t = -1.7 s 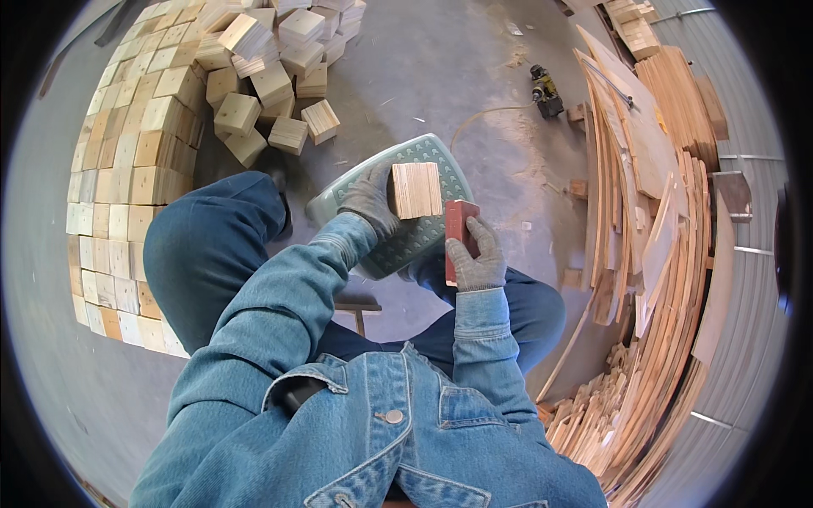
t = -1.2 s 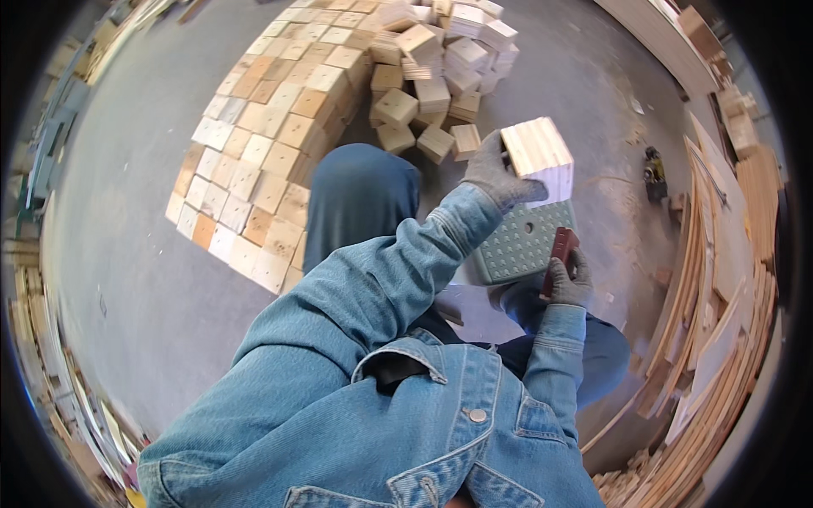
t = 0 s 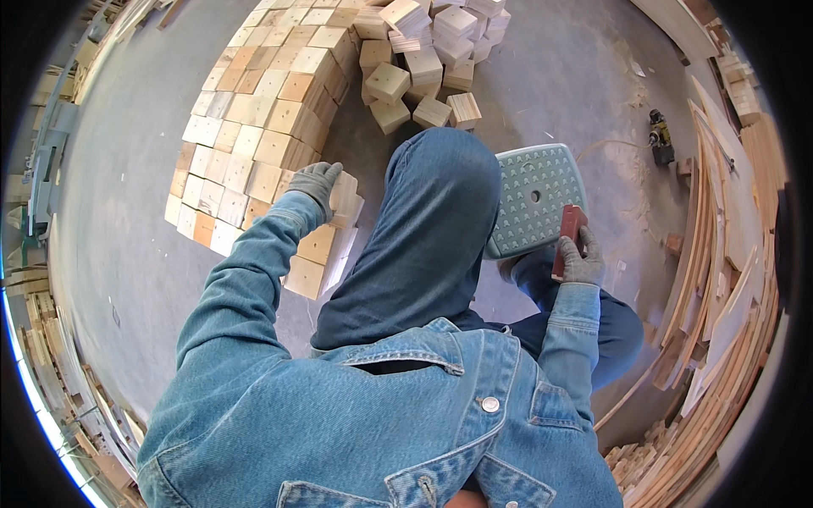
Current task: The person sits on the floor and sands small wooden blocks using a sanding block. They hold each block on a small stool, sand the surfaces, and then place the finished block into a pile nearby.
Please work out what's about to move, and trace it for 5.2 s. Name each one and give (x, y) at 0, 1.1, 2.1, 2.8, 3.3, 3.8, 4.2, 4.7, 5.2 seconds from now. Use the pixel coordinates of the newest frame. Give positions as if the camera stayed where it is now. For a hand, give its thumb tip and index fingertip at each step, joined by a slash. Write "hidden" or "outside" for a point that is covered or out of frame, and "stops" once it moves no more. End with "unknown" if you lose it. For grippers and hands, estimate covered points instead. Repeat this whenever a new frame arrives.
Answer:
red sanding block: (568, 239) (563, 240) (556, 239) (545, 236) (549, 241) (555, 225) (553, 211) (569, 216) (611, 216)
green plastic stool: (533, 198) (533, 198) (533, 198) (533, 198) (528, 196) (539, 182) (544, 170) stops
left hand: (330, 211)/(337, 163) (317, 210)/(337, 181) (324, 142)/(317, 120) (471, 200)/(458, 152) (469, 213)/(453, 180) (480, 207)/(476, 178) (490, 199)/(478, 172) (478, 288)/(472, 265) (452, 351)/(443, 349)
right hand: (562, 240)/(578, 230) (557, 240)/(574, 228) (547, 241)/(565, 232) (538, 237)/(557, 228) (550, 235)/(555, 233) (559, 214)/(559, 209) (556, 204)/(561, 199) (573, 208)/(577, 202) (620, 211)/(616, 206)

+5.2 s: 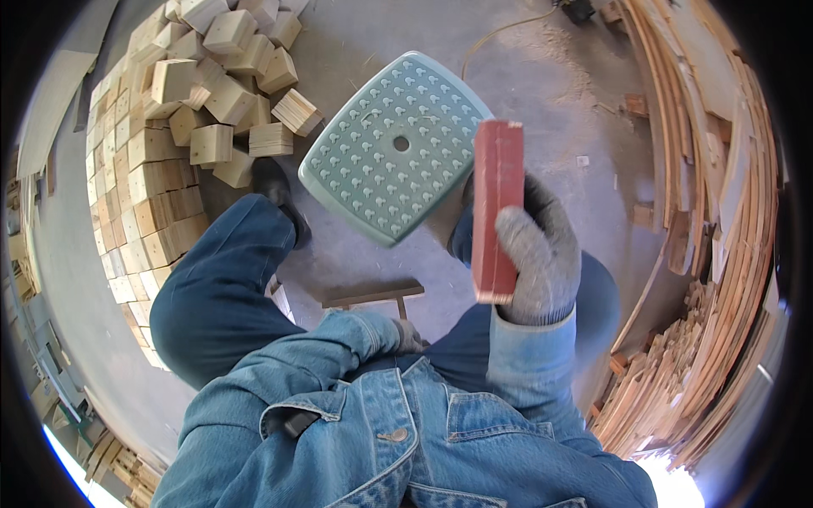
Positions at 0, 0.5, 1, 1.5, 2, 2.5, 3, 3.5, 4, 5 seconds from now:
red sanding block: (498, 210) (493, 130) (504, 171) (618, 201) (631, 113) (638, 132) (624, 128) (615, 128) (616, 135) (596, 127)
layered wooden block: (234, 169) (234, 169) (234, 169) (234, 169) (234, 169) (235, 165) (236, 165) (239, 170) (229, 167) (217, 170)
low wooden seat: (391, 297) (411, 268) (403, 269) stops
left hand: (422, 356)/(418, 350) (449, 316)/(443, 309) (448, 252)/(445, 217) (311, 242)/(296, 182) (209, 200)/(197, 191) (251, 181)/(245, 147) (249, 184)/(236, 182) (247, 190)/(234, 193) (238, 191)/(228, 196) (274, 153)/(276, 130)
right hand: (503, 212)/(512, 171) (496, 119)/(505, 95) (503, 175)/(511, 141) (670, 243)/(631, 172) (667, 135)/(633, 93) (675, 158)/(643, 114) (655, 133)/(635, 99) (641, 154)/(635, 117) (640, 169)/(637, 130) (607, 145)/(612, 108)

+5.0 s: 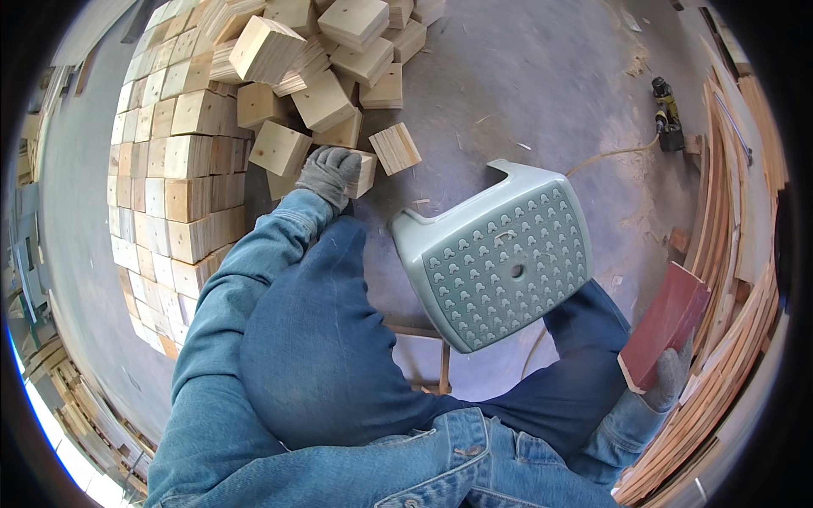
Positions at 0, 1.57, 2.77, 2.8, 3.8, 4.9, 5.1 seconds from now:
red sanding block: (664, 326) (662, 330) (563, 300) (565, 297) (540, 262) (573, 246) (559, 268)
green plastic stool: (508, 264) (508, 264) (514, 247) (515, 242) (485, 197) stops
layered wooden block: (357, 173) (471, 306) (499, 294) (503, 293) (471, 225) (490, 250) (498, 262)
left hand: (348, 182)/(360, 157) (454, 317)/(436, 241) (477, 320)/(463, 230) (478, 323)/(460, 230) (451, 234)/(422, 167) (472, 285)/(444, 192) (500, 296)/(479, 199)
right hand: (667, 358)/(679, 305) (657, 340)/(680, 302) (556, 314)/(573, 286) (557, 309)/(573, 281) (528, 274)/(554, 250) (552, 260)/(595, 229) (531, 299)/(583, 251)

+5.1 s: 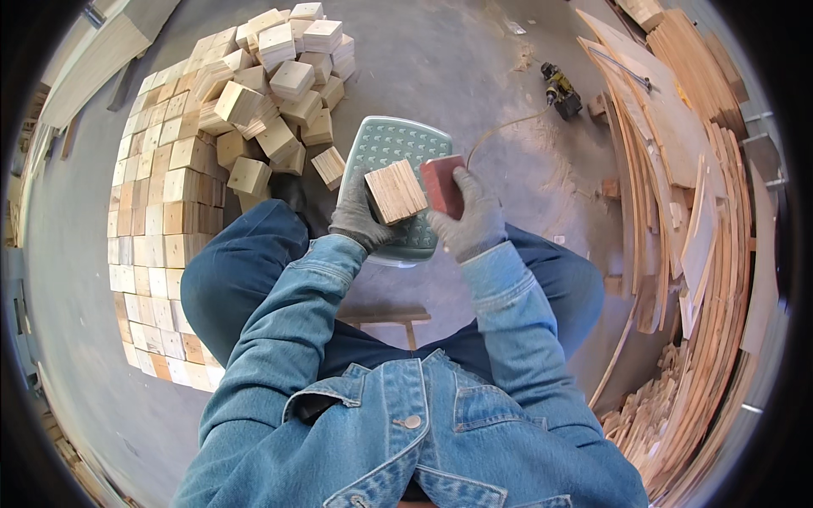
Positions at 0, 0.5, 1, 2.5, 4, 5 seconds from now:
red sanding block: (443, 187) (405, 189) (426, 217) (428, 210) (415, 216) (425, 229)
layered wooden block: (395, 192) (396, 193) (410, 190) (417, 191) stops
left hand: (410, 223)/(379, 165) (411, 213)/(389, 176) (408, 213)/(385, 173) (415, 214)/(397, 177) stops
right hand: (433, 216)/(458, 170) (407, 216)/(410, 175) (419, 247)/(423, 206) (426, 241)/(425, 199) (411, 249)/(414, 207) (418, 259)/(421, 219)

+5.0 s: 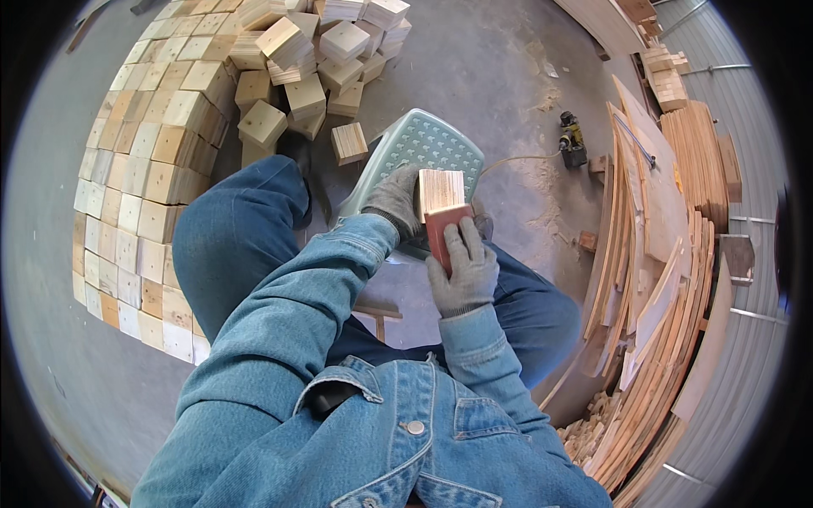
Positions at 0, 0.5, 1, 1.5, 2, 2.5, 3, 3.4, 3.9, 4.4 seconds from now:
red sanding block: (450, 235) (455, 190) (463, 179) (460, 246) (445, 169) (440, 201) (446, 227) (444, 167) (460, 237) (465, 151)
right hand: (433, 261)/(450, 225) (438, 214)/(458, 180) (447, 198)/(464, 164) (441, 268)/(461, 234) (428, 197)/(447, 163) (426, 226)/(441, 189) (428, 255)/(446, 217) (429, 190)/(444, 156) (441, 262)/(461, 226) (453, 177)/(472, 147)

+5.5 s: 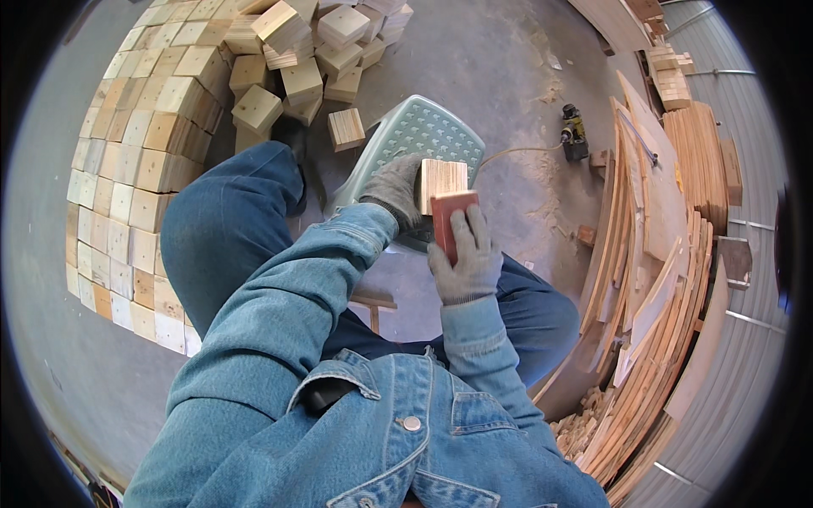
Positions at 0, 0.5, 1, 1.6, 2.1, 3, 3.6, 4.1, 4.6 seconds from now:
red sanding block: (455, 222) (448, 139) (440, 218) (449, 223) (463, 144) (471, 206) (469, 196) (462, 211) (464, 214)
layered wooden block: (443, 184) (434, 186) (442, 182) (444, 182) (438, 187) (433, 181) (434, 168) (426, 174) (430, 176)
left hand: (433, 204)/(428, 165) (435, 211)/(424, 159) (434, 205)/(427, 164) (440, 209)/(431, 166) (436, 216)/(427, 163) (415, 210)/(392, 162) (421, 205)/(408, 159) (407, 214)/(394, 175) (440, 202)/(420, 146)
right hand: (435, 247)/(457, 210) (432, 162)/(453, 132) (428, 248)/(444, 210) (433, 252)/(449, 215) (446, 168)/(467, 136) (461, 211)/(480, 192) (453, 218)/(474, 190) (449, 231)/(469, 205) (446, 245)/(468, 211)

